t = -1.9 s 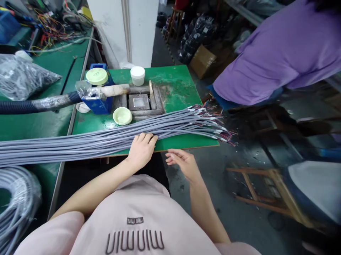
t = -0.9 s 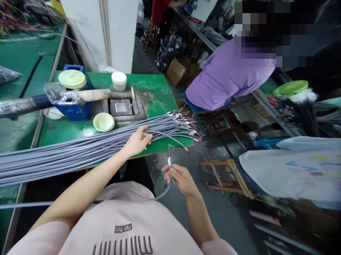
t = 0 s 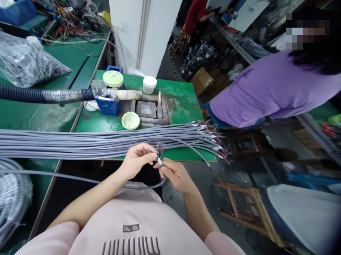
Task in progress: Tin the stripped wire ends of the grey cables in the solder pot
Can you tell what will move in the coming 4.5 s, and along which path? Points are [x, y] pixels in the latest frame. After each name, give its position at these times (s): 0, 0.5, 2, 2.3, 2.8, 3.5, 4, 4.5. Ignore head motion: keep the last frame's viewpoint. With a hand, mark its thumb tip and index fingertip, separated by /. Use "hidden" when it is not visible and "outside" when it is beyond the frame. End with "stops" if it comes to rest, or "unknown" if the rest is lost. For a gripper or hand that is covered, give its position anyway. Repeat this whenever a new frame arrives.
grey cable with stripped wires: [128, 187] [124, 185] [90, 173] [91, 164] [95, 165] [91, 162] [93, 175] [96, 176]
left hand: [158, 154]/[156, 153] [158, 148]/[154, 149] [119, 145]/[121, 141] [119, 144]/[121, 142] [119, 144]/[121, 141] [129, 146]/[129, 140] [141, 147]/[140, 145] [150, 153]/[149, 153]
right hand: [161, 167]/[155, 170] [158, 163]/[152, 166] [129, 119]/[131, 124] [147, 106]/[148, 110] [151, 107]/[151, 110] [147, 120]/[152, 130] [141, 141]/[143, 143] [146, 136]/[145, 141]

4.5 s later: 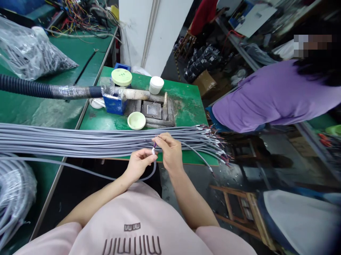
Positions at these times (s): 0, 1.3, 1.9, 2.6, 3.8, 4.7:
grey cable with stripped wires: [104, 176] [77, 191] [77, 191] [136, 130] [122, 185] [103, 176]
left hand: [157, 155]/[156, 155] [122, 183]/[133, 161] [118, 178]/[126, 161] [124, 134]/[131, 123] [152, 139]/[156, 136] [154, 152]/[148, 154]
right hand: [155, 138]/[154, 143] [144, 108]/[144, 108] [141, 111]/[140, 112] [172, 95]/[169, 98] [162, 148]/[159, 140] [156, 168]/[153, 167]

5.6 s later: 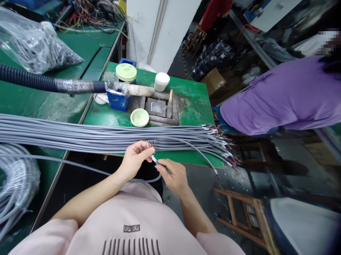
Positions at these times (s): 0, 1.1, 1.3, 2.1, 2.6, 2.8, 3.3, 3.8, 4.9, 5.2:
grey cable with stripped wires: [104, 173] [59, 161] stops
grey cable with stripped wires: [188, 144] [188, 144] [188, 144] [129, 188] [130, 184] [130, 183] [130, 182] [101, 168] [137, 187] [138, 186]
left hand: [155, 148]/[150, 152] [163, 141]/[162, 137] [167, 140]/[164, 138] [157, 162]/[157, 161] [142, 150]/[141, 149] [143, 145]/[141, 144] [139, 144]/[136, 146] [140, 143]/[139, 141] [148, 157]/[148, 157] [155, 155]/[153, 155]
right hand: [158, 165]/[155, 166] [179, 186]/[176, 189] [191, 163]/[179, 158] [157, 170]/[151, 171] [153, 165]/[149, 167] [151, 164]/[148, 166] [149, 163]/[146, 163] [147, 162]/[147, 165] [155, 159]/[144, 153] [155, 153]/[149, 153]

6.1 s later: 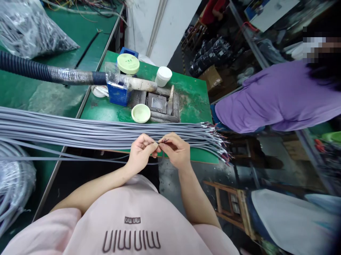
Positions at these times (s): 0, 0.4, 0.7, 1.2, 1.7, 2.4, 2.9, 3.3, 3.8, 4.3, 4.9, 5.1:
grey cable with stripped wires: [117, 161] [137, 163] [137, 164] [139, 163] [146, 161] [134, 163] [147, 177] [155, 177] [145, 175] [136, 180] [154, 178] [150, 172]
left hand: [158, 143]/[153, 145] [140, 141]/[140, 135] [138, 143]/[141, 139] [136, 142]/[139, 140] [136, 141]/[137, 138] [145, 136]/[144, 129] [157, 154]/[157, 148] [160, 159]/[161, 158] [154, 156]/[152, 155] [144, 140]/[146, 141] [145, 186]/[156, 177] [141, 184]/[148, 186]
right hand: [160, 144]/[160, 145] [153, 115]/[156, 119] [145, 114]/[145, 117] [154, 106]/[156, 109] [162, 103]/[165, 105] [153, 121]/[158, 126] [159, 142]/[160, 145] [166, 139]/[167, 144] [153, 141]/[155, 149] [156, 151]/[147, 147] [159, 102]/[156, 101] [151, 101]/[149, 102]

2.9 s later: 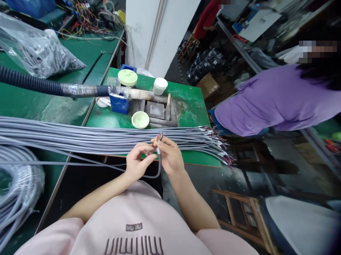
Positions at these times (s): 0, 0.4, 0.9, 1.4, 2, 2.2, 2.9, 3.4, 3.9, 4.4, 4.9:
grey cable with stripped wires: [147, 176] [154, 177] [145, 175] [136, 180] [152, 176] [148, 171] [151, 162] [156, 145] [156, 148] [137, 177] [148, 182]
left hand: [155, 155]/[155, 150] [158, 160]/[160, 160] [153, 158]/[151, 157] [142, 142]/[145, 144] [144, 183]/[155, 176] [140, 181]/[146, 184] [138, 169]/[149, 162] [144, 153]/[149, 142] [144, 149]/[151, 144] [156, 148]/[161, 150] [159, 163]/[162, 163]
right hand: [156, 143]/[158, 147] [162, 141]/[164, 146] [151, 143]/[153, 151] [154, 153]/[145, 148] [155, 108]/[152, 108] [148, 108]/[147, 109] [164, 96]/[162, 98] [168, 95]/[166, 98] [170, 98]/[167, 98] [165, 167]/[157, 165] [162, 170]/[160, 172]

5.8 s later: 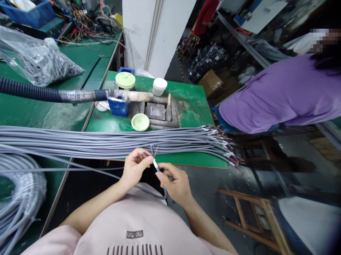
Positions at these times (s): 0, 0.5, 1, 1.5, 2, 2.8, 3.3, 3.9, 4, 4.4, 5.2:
grey cable with stripped wires: [145, 191] [142, 189] [145, 184] [146, 176] [147, 168] [150, 168] [149, 167] [139, 165] [138, 167] [140, 171] [141, 181]
left hand: [153, 157]/[149, 158] [148, 151]/[145, 154] [152, 153]/[149, 156] [154, 152]/[151, 155] [147, 145]/[147, 143] [142, 143]/[143, 140] [142, 144]/[144, 141] [141, 144]/[144, 142] [142, 143]/[143, 141] [146, 146]/[146, 145] [148, 150]/[147, 153]
right hand: [158, 172]/[155, 171] [157, 170]/[152, 168] [151, 169]/[154, 155] [157, 153]/[157, 156] [164, 121]/[170, 127] [158, 111]/[162, 112] [159, 110]/[164, 111] [153, 125]/[162, 133] [152, 129]/[160, 137] [147, 144]/[153, 153] [151, 149]/[154, 155]

